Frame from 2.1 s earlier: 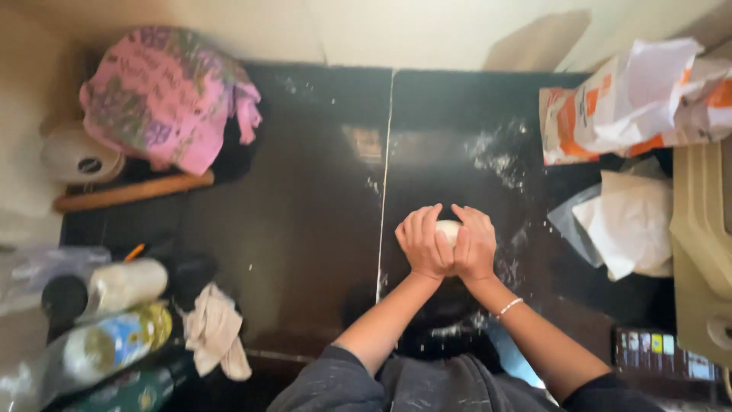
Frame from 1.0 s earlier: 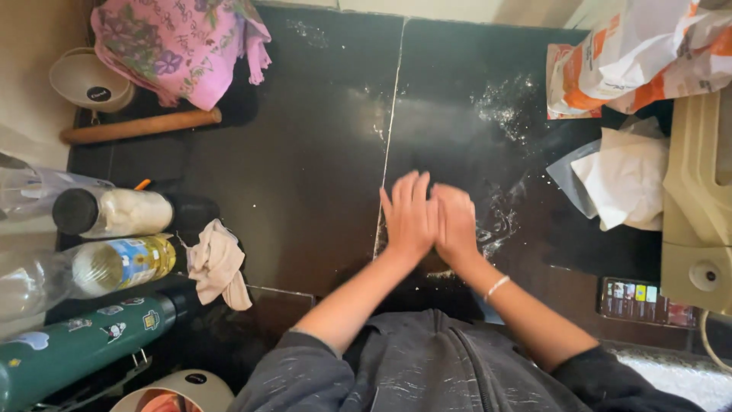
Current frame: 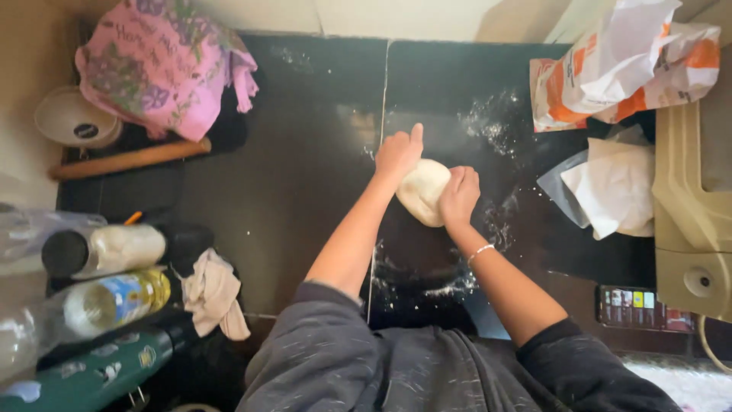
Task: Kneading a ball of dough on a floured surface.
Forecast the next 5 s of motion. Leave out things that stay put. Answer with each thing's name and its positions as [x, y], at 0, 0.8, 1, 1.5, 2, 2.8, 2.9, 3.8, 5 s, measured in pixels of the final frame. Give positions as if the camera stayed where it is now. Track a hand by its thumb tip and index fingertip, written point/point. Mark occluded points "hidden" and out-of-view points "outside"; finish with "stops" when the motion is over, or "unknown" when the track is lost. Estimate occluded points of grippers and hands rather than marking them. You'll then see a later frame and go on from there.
white dough ball: [426, 192] [436, 172] [436, 171] [410, 209] [424, 191] [435, 225] [439, 218] [385, 216] [461, 186]
left hand: [422, 128]/[408, 148] [463, 131]/[449, 95] [465, 140]/[443, 139] [405, 223]/[395, 178] [398, 185]/[400, 169] [471, 221]/[452, 190] [478, 209]/[461, 177] [344, 194]/[364, 200] [504, 157]/[497, 124]
right hand: [461, 167]/[451, 176] [491, 189]/[486, 175] [499, 191]/[495, 177] [409, 202]/[426, 218] [415, 159]/[428, 172] [516, 199]/[495, 212] [526, 202]/[504, 213] [369, 222]/[377, 227] [544, 250]/[543, 241]

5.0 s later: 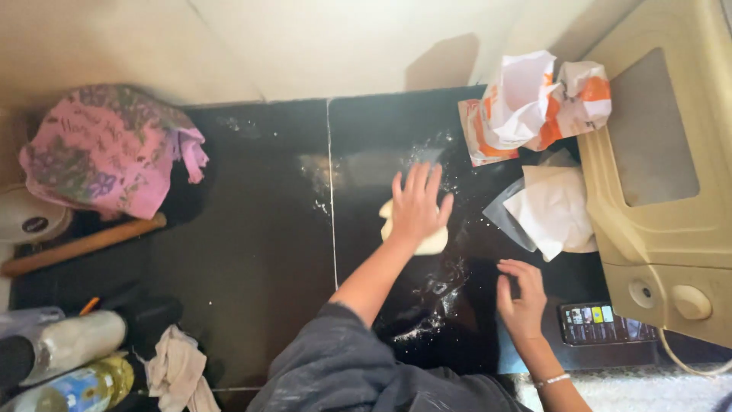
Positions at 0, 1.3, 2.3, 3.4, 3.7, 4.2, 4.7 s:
white dough ball: [416, 227] [373, 243] [412, 238] [380, 263] [393, 239] [401, 200] [375, 260]
left hand: [450, 195]/[439, 167] [337, 322]/[340, 302] [416, 234]/[410, 238] [384, 292]/[374, 265] [425, 230]/[410, 201] [426, 163]/[408, 172] [351, 291]/[356, 303]
right hand: [502, 276]/[498, 268] [359, 249]/[372, 255] [456, 281]/[453, 278] [391, 288]/[392, 281] [473, 282]/[479, 296] [480, 293]/[483, 303] [370, 258]/[381, 259]

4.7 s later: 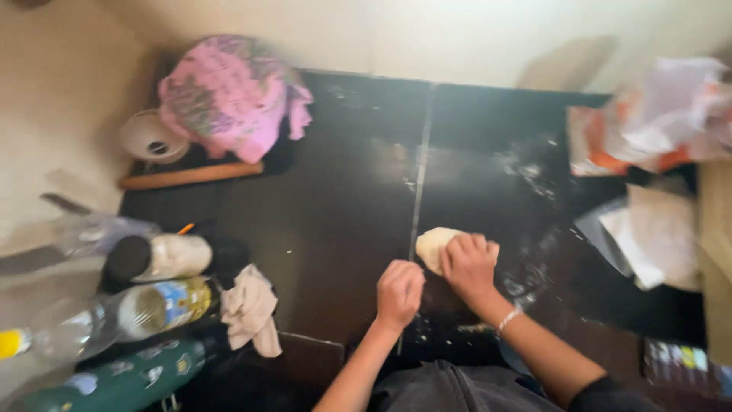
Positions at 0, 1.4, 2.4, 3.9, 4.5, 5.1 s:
white dough ball: [444, 250] [496, 215] [415, 214] [480, 215] [404, 189] [463, 247]
left hand: [422, 272]/[423, 285] [539, 198]/[527, 163] [354, 286]/[362, 304] [542, 219]/[518, 220] [363, 278]/[372, 275] [466, 271]/[470, 243]
right hand: [440, 246]/[450, 250] [574, 306]/[567, 306] [390, 199]/[402, 201] [570, 291]/[560, 287] [366, 146]/[379, 151] [471, 268]/[482, 280]

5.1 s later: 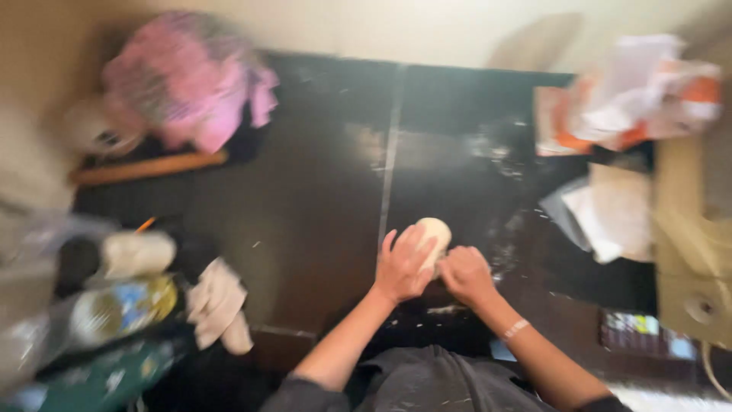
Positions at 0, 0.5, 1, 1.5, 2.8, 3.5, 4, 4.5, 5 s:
white dough ball: [429, 241] [495, 156] [461, 206] [434, 175] [434, 241] [418, 224] [480, 208] [470, 240] [437, 214]
left hand: [432, 266]/[436, 238] [525, 134]/[507, 130] [425, 281]/[419, 271] [374, 276]/[374, 278] [428, 262]/[430, 264] [390, 263]/[391, 246] [494, 205]/[487, 175] [466, 214]/[459, 220] [424, 185]/[420, 166]
right hand: [439, 261]/[450, 272] [587, 292]/[574, 300] [437, 232]/[445, 221] [398, 163]/[413, 171] [427, 265]/[428, 259] [403, 193]/[411, 203] [553, 259]/[545, 256] [485, 223]/[475, 214] [420, 250]/[420, 252]

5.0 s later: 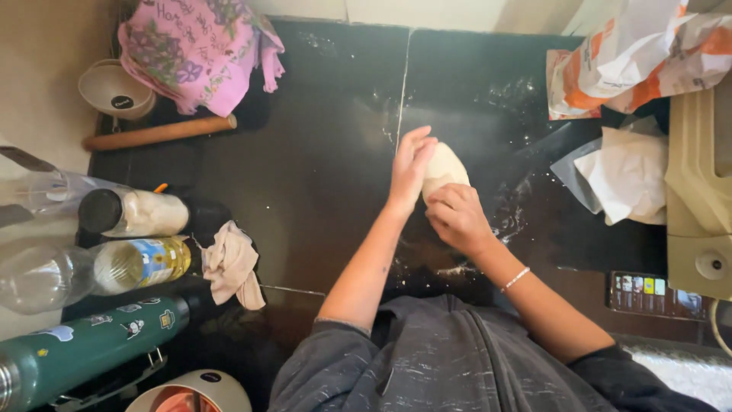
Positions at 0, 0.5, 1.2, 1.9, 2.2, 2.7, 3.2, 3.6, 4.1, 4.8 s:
white dough ball: [444, 175] [436, 191] [453, 195] [453, 204] [454, 203] [456, 172] [455, 177] [461, 160] [464, 166] [451, 171]
left hand: [431, 146]/[427, 128] [426, 188]/[433, 169] [444, 189]/[447, 176] [441, 252]/[456, 219] [438, 256]/[451, 223] [445, 209]/[454, 184] [443, 203]/[452, 157] [451, 145]/[450, 140] [464, 131]/[453, 144] [485, 177]/[504, 151]
right hand: [427, 211]/[427, 213] [468, 203]/[469, 183] [450, 199]/[458, 175] [484, 240]/[471, 218] [480, 264]/[466, 225] [477, 222]/[471, 182] [454, 206]/[457, 164] [469, 146]/[469, 146] [474, 181]/[475, 160] [507, 189]/[508, 174]

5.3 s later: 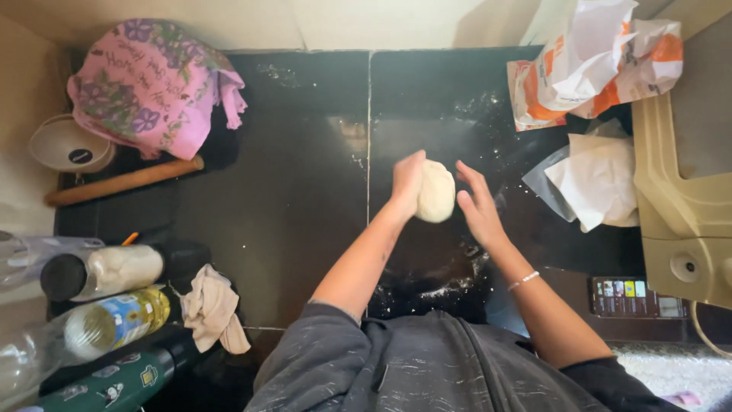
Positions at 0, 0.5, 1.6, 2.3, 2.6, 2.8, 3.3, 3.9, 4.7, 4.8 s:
white dough ball: [435, 191] [463, 189] [441, 219] [436, 219] [429, 217] [436, 224] [439, 226] [426, 240] [425, 219] [426, 219]
left hand: [424, 155]/[427, 157] [406, 167]/[416, 162] [412, 164]/[423, 172] [404, 180]/[441, 189] [401, 170]/[415, 188] [419, 169]/[458, 193] [390, 173]/[405, 161] [433, 235]/[430, 230] [419, 169]/[416, 190] [426, 182]/[417, 189]
right hand: [460, 189]/[457, 163] [499, 159]/[487, 162] [473, 176]/[439, 194] [454, 191]/[442, 201] [464, 179]/[443, 171] [466, 180]/[426, 173] [455, 184]/[443, 199] [435, 236]/[422, 224] [444, 174]/[433, 194] [431, 189]/[430, 202]

